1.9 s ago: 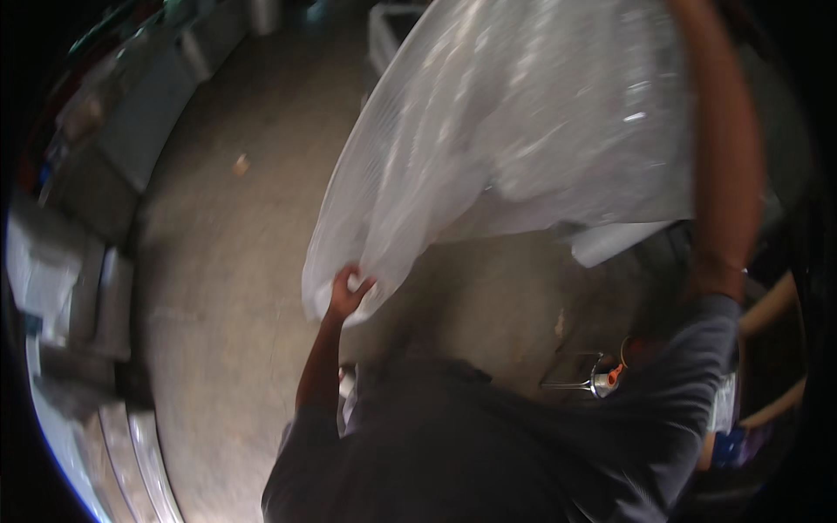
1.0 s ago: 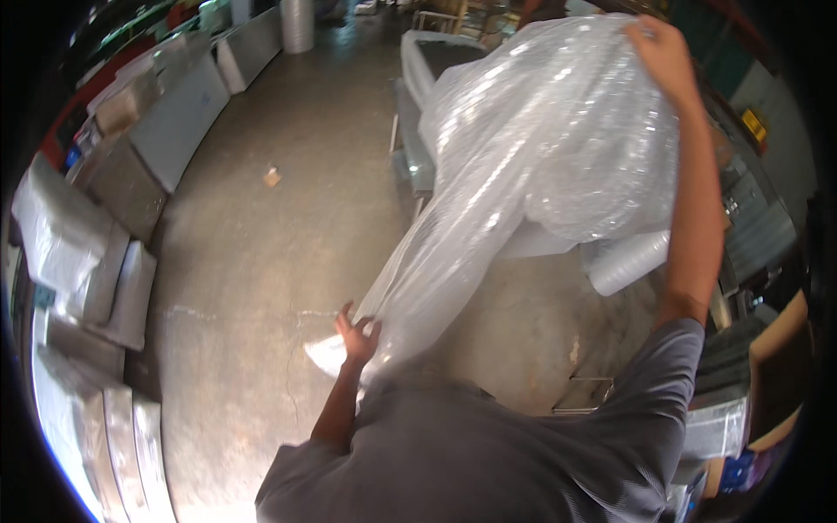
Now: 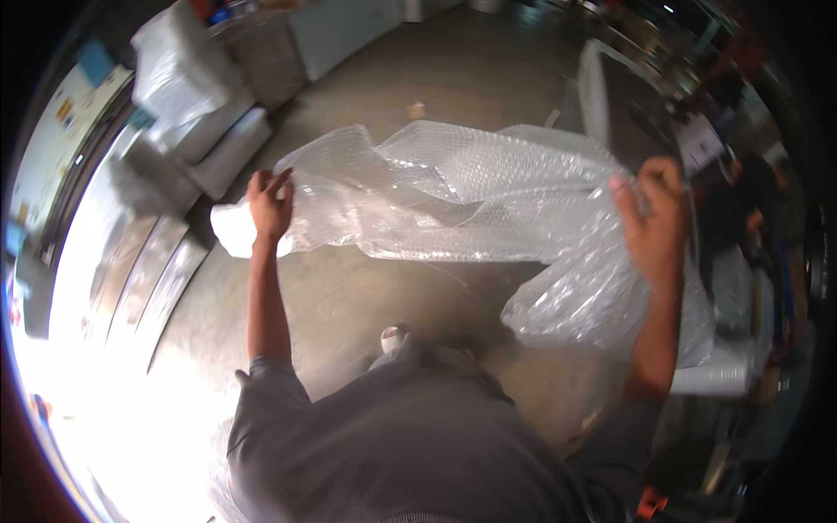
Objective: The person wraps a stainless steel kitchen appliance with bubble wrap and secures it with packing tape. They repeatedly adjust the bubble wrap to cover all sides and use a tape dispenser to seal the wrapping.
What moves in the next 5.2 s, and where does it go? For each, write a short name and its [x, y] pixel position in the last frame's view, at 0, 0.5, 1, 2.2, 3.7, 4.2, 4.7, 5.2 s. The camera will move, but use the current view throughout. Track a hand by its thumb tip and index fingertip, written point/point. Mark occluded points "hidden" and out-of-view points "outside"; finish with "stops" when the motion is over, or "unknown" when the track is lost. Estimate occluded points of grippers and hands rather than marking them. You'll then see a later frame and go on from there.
large clear bubble wrap sheet: [471, 209] [359, 253] [429, 281] [473, 272] [562, 346] [598, 365] [611, 352] [597, 323]
left hand: [289, 186]/[289, 170] [384, 239]/[387, 223] [381, 291]/[374, 283] [505, 282]/[501, 235] [557, 304]/[546, 300] [598, 318]/[585, 314] [587, 300]/[578, 304] [577, 303]/[574, 307]
right hand: [616, 179]/[637, 186] [423, 234]/[419, 187] [475, 250]/[487, 247] [604, 274]/[597, 202] [573, 397]/[585, 371] [605, 426]/[616, 398] [647, 396]/[657, 368] [623, 246]/[629, 227]

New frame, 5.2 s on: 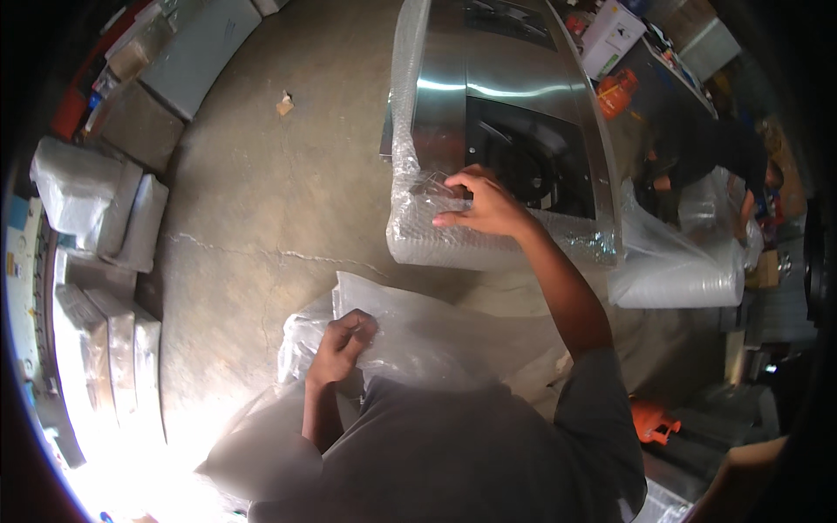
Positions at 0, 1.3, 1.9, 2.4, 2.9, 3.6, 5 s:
large clear bubble wrap sheet: [412, 343] [415, 304] [429, 291] [389, 276] [364, 271] [333, 339] [538, 357]
left hand: [369, 328]/[372, 331] [398, 265]/[385, 259] [443, 259]/[432, 197] [444, 257]/[438, 207] [455, 247]/[454, 219] [413, 270]/[399, 266] [543, 402]/[518, 392]
right hand: [440, 220]/[453, 185] [469, 205]/[473, 196] [481, 216]/[495, 213] [443, 262]/[448, 201] [455, 253]/[463, 203] [472, 310]/[463, 265] [451, 325]/[446, 335]

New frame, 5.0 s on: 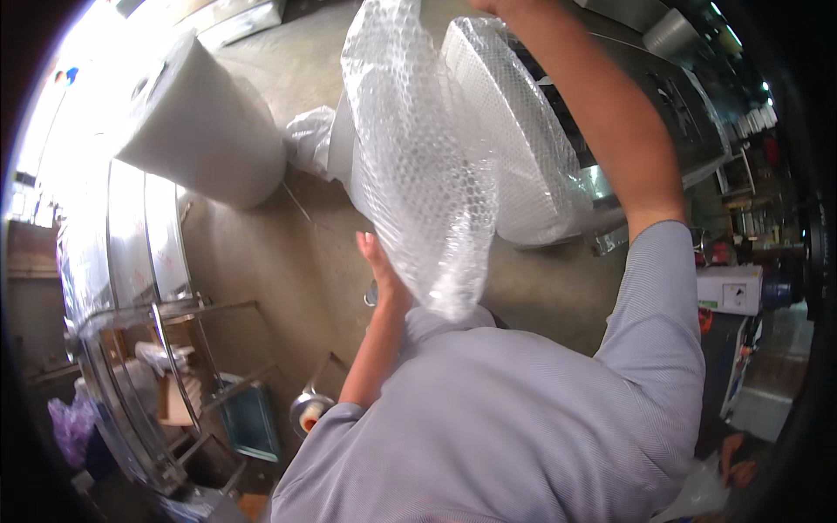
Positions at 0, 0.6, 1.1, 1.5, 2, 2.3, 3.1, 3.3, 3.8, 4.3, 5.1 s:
large clear bubble wrap sheet: [416, 157] [450, 129] [682, 123] [681, 145] [714, 119] [699, 117] [707, 136] [719, 135] [718, 120] stops
left hand: [361, 232]/[361, 225] [407, 271]/[387, 271] [726, 203]/[737, 183] [714, 219]/[721, 205] [744, 173]/[748, 164] [743, 165]/[748, 155] [733, 166]/[735, 160] [735, 165]/[737, 159] [730, 161]/[732, 161] [729, 158]/[733, 161] [733, 165]/[735, 167]
right hand: outside outside outside [665, 54]/[658, 52] [674, 30]/[670, 32] [691, 41]/[685, 40] [692, 76]/[693, 79] [698, 76]/[699, 80] [691, 76]/[691, 81] [689, 70]/[683, 71] [693, 86]/[691, 80]

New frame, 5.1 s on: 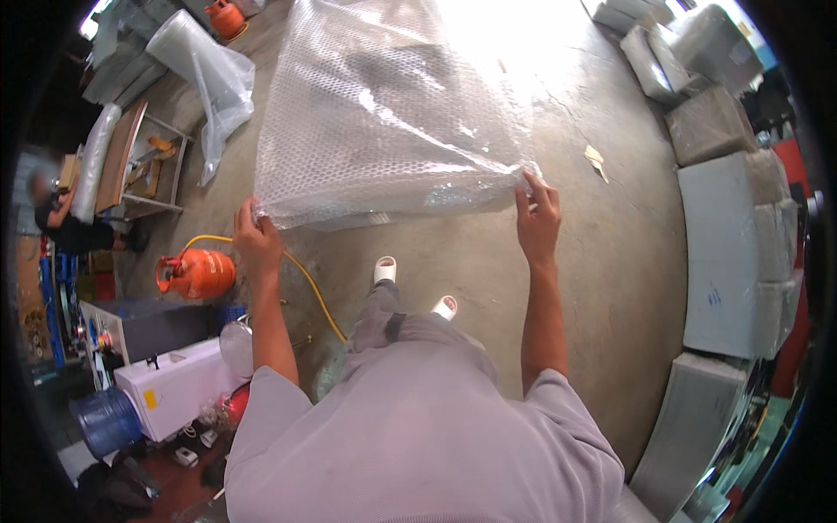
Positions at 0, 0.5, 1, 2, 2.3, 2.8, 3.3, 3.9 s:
large clear bubble wrap sheet: [386, 111] [389, 109] [279, 65] stops
left hand: [263, 215]/[253, 194] [281, 214]/[269, 197] [327, 192]/[307, 161] outside outside outside outside outside
right hand: [514, 194]/[527, 172] [536, 186]/[545, 171] [520, 215]/[548, 185] [602, 278]/[597, 284] [601, 207]/[598, 213] [597, 30]/[596, 34] outside/[530, 5] outside

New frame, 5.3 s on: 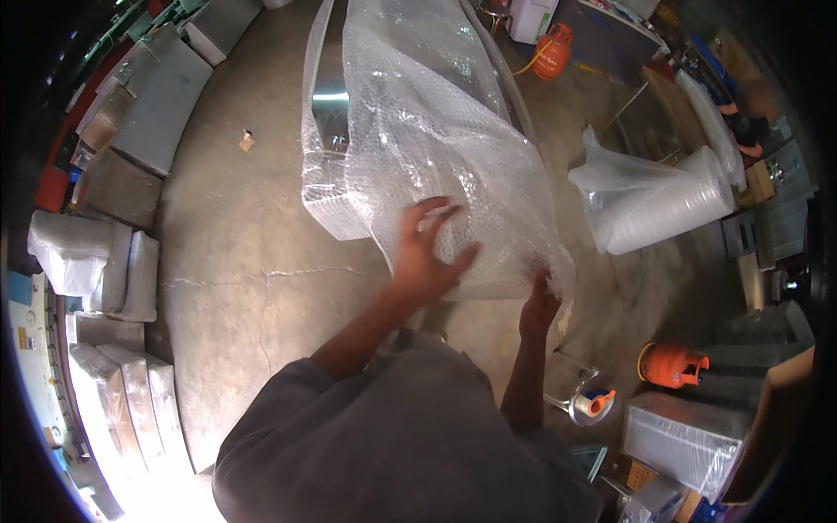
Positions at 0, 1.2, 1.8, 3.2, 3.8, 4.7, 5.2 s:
large clear bubble wrap sheet: [438, 144] [478, 153] [443, 173] [457, 166] [434, 153] [441, 180] [445, 174]
left hand: [479, 263]/[468, 219] [491, 225]/[492, 206] [478, 326]/[478, 281] [468, 172]/[469, 154] [340, 247]/[351, 246] [394, 266]/[406, 257] [436, 273]/[432, 251]
right hand: [538, 272]/[538, 261] [610, 188]/[608, 170] [515, 302]/[536, 279] [526, 301]/[535, 278] [523, 290]/[581, 255] [565, 246]/[557, 251] [568, 171]/[555, 138]

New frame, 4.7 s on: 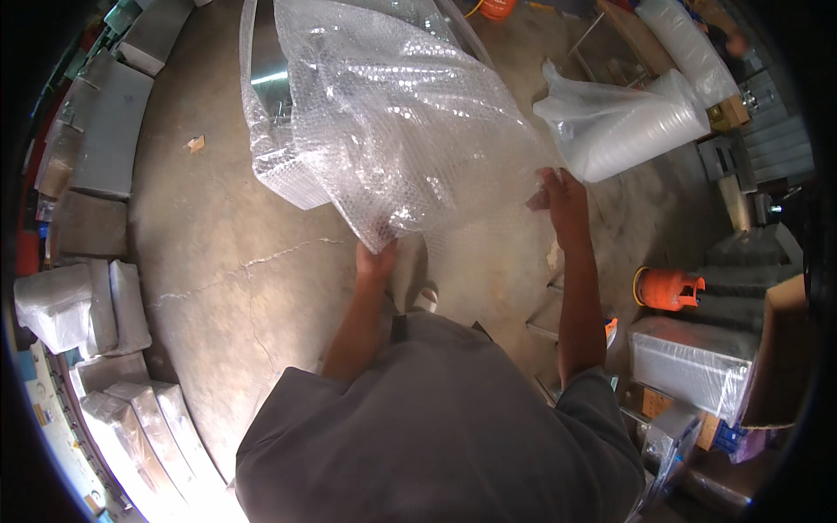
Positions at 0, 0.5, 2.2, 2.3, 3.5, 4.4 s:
large clear bubble wrap sheet: [399, 124] [401, 113] [360, 94] [356, 93] outside outside
left hand: [367, 225]/[378, 213] [412, 222]/[403, 200] [360, 209]/[359, 188] [339, 197]/[337, 181] [279, 9]/[281, 9] outside
right hand: [545, 171]/[536, 178] [538, 80]/[515, 49] [510, 169]/[525, 93] [537, 151]/[542, 100] [327, 77]/[351, 44] outside

